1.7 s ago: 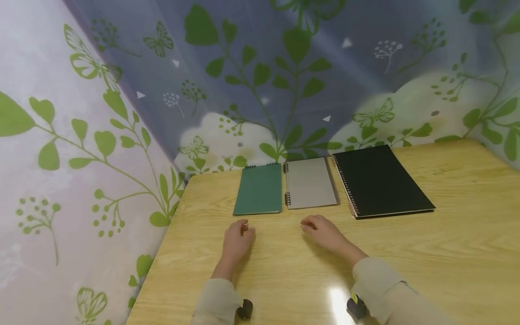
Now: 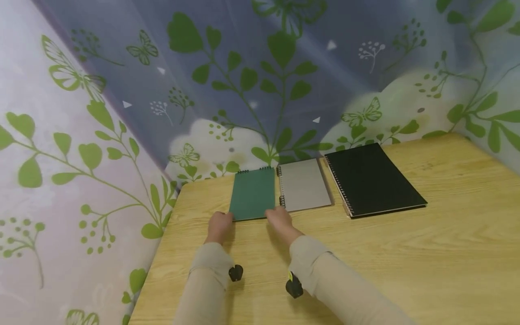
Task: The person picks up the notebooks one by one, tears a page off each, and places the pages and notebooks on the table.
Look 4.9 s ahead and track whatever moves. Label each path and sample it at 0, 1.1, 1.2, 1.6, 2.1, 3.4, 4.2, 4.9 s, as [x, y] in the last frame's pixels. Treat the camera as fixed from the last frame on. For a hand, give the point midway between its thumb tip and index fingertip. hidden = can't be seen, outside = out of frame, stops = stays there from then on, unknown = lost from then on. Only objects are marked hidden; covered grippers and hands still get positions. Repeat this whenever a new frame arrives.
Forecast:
green spiral notebook: [253, 194] [253, 195] [253, 196] [250, 200] [247, 211] [253, 240] [253, 247] [252, 246]
left hand: [231, 216] [235, 211] [235, 211] [233, 218] [230, 233] [232, 264] [227, 275] [221, 260]
right hand: [271, 210] [275, 204] [275, 204] [274, 209] [273, 219] [279, 249] [278, 263] [276, 255]

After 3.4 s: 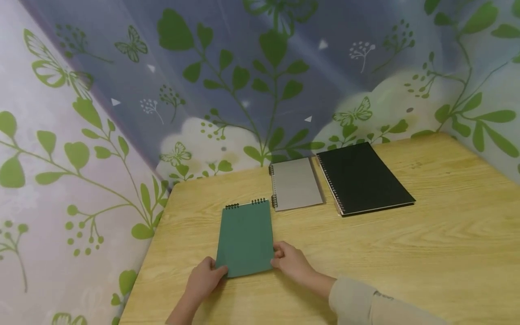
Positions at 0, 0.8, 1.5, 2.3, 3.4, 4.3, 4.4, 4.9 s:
green spiral notebook: [245, 239] [245, 247] [244, 245] [245, 244] [244, 242] [244, 225] [244, 224] [244, 215]
left hand: [224, 264] [219, 274] [213, 259] [220, 241] [220, 213] [223, 199] stops
right hand: [271, 248] [270, 262] [268, 253] [268, 243] [267, 260] stops

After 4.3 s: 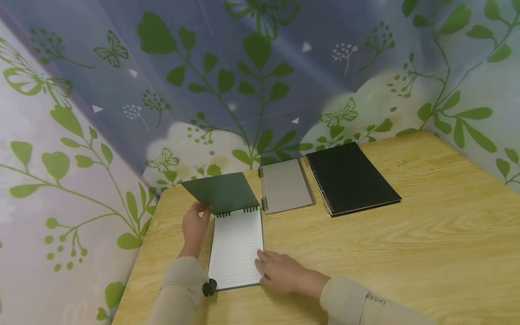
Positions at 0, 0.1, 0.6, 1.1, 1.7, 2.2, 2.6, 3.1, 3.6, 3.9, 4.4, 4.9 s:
green spiral notebook: [234, 229] [234, 229] [234, 219] [236, 216] [237, 219] stops
left hand: [212, 204] [213, 205] [215, 202] [215, 199] [218, 201] [224, 204] [225, 205] [227, 207] [226, 208] [235, 205] [254, 228] [239, 250]
right hand: [257, 265] [258, 265] [258, 266] [258, 266] [259, 269] [259, 268] [259, 266] [258, 265] [258, 265] [259, 263] [257, 245] [255, 238]

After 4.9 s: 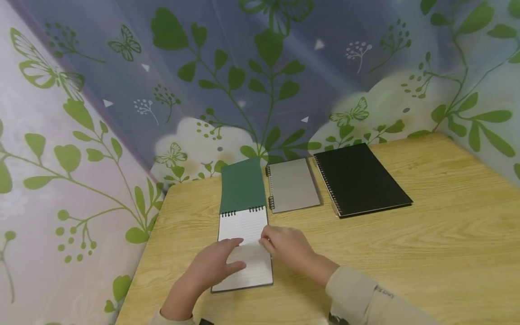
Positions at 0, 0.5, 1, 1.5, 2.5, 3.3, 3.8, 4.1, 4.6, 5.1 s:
white lined notebook page: [246, 240] [246, 238] [245, 235] [243, 232] [240, 231] [222, 223] [223, 226] [222, 226] [221, 224] [219, 223]
left hand: [246, 248] [238, 240] [233, 234] [228, 229] [223, 228] [198, 224] [203, 232] [202, 231] [200, 229] [197, 229]
right hand: [262, 237] [263, 230] [268, 218] [267, 212] [264, 209] unknown

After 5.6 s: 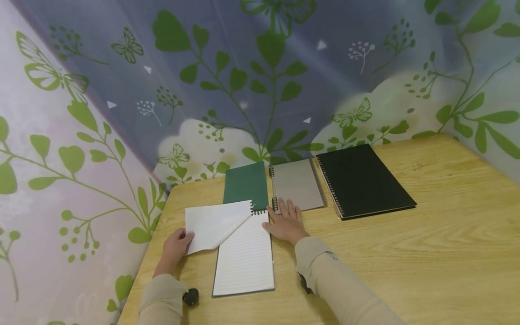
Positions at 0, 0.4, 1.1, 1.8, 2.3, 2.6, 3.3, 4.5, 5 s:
white lined notebook page: [215, 225] [209, 222] [201, 225] [197, 225] [191, 224] [188, 224] [183, 222] [158, 196] [189, 215]
left hand: [195, 232] [190, 233] [181, 237] [178, 235] [173, 234] [171, 233] [165, 230] [143, 205] [173, 222]

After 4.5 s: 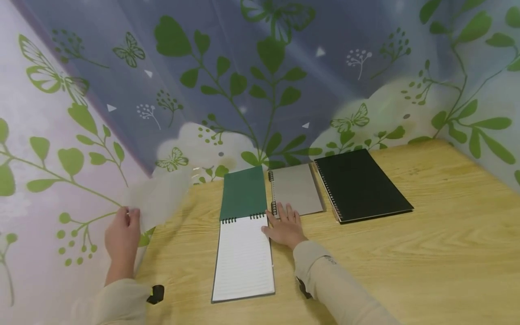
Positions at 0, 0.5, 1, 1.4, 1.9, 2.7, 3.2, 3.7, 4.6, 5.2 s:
green spiral notebook: [244, 226] [244, 226] [244, 226] [244, 226] [244, 226] [245, 226] [244, 225] [243, 223] [242, 231] [243, 244]
white lined notebook page: [158, 198] [192, 216] [196, 233] [193, 236] [184, 237] stops
left hand: [142, 208] [171, 225] [187, 252] [192, 250] [196, 227] [225, 211] [227, 200] [225, 180] [216, 181] [219, 225]

